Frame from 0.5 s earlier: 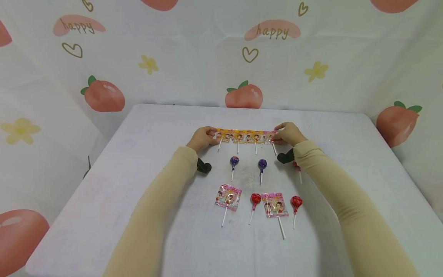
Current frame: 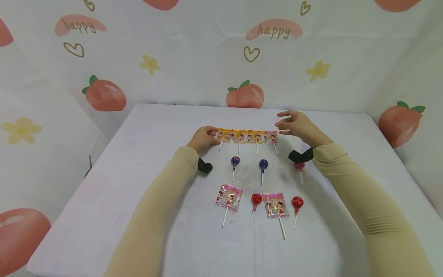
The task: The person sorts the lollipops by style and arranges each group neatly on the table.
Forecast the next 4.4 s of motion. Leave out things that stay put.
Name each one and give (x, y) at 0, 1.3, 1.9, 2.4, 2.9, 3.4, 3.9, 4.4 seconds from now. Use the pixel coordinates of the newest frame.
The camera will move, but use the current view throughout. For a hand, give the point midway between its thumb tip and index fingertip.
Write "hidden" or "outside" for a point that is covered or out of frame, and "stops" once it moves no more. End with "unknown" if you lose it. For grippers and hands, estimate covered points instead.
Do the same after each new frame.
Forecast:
flat lollipop in pink wrapper: (276, 205) (276, 205) (274, 206) (276, 202) (278, 186) (283, 169) (295, 136) (297, 120)
right hand: (276, 120) (270, 192) (271, 205) (275, 201) (275, 186) (281, 166) (298, 131) (299, 113)

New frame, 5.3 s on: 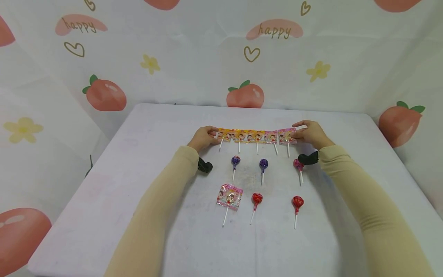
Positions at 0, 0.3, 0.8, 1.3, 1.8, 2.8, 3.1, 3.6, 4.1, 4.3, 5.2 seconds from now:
right hand: (291, 130) (291, 131) (291, 133) (292, 134) (292, 135) (288, 124) (275, 118) (238, 158) (229, 189) (229, 192) (227, 194)

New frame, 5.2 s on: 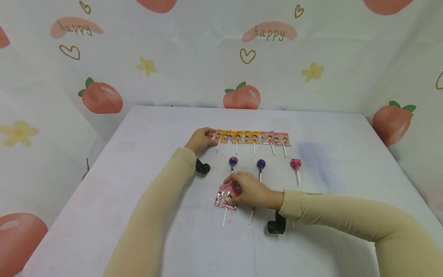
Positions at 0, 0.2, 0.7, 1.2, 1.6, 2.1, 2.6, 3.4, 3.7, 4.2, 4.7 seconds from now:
flat lollipop in pink wrapper: (227, 198) (227, 196) (230, 190) (230, 183) (239, 161) (276, 125) (302, 117) (300, 137) stops
right hand: (225, 195) (225, 193) (227, 186) (227, 179) (240, 155) (279, 117) (306, 108) (305, 130) (303, 133) stops

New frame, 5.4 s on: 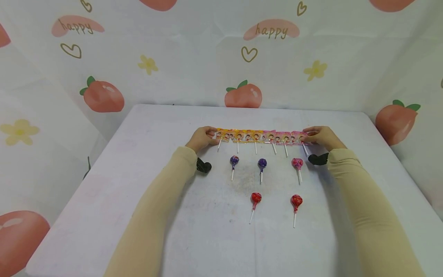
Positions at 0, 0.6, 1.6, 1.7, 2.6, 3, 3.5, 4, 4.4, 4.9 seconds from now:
purple round lollipop: (234, 162) (234, 162) (234, 161) (234, 161) (228, 163) (227, 167) stops
left hand: (216, 136) (217, 127) (236, 159) (236, 160) (228, 162) (226, 167) stops
right hand: (302, 135) (302, 135) (302, 135) (302, 135) (302, 135) (302, 135) (302, 135) (303, 130) (290, 120) (262, 154)

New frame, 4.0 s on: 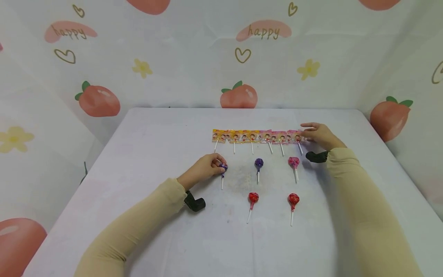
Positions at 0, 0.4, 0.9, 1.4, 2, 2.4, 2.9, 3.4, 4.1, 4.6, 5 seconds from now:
purple round lollipop: (259, 165) (259, 165) (259, 165) (258, 165) (245, 157) (235, 168) stops
right hand: (299, 129) (285, 119) (258, 154) (255, 165) (242, 159) (232, 168) stops

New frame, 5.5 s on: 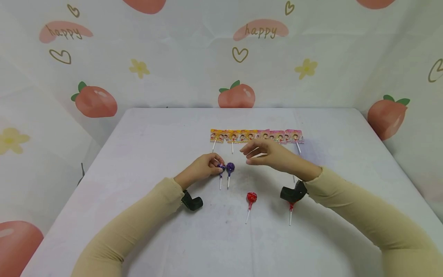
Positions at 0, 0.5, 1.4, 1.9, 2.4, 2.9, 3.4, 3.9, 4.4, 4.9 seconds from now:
red round lollipop: (251, 199) (251, 199) (251, 199) (249, 178) (241, 161) (238, 166) stops
right hand: (242, 159) (266, 178) (248, 199) (246, 179) (238, 160) (235, 165) (234, 166) (235, 167) (241, 153) (271, 140)

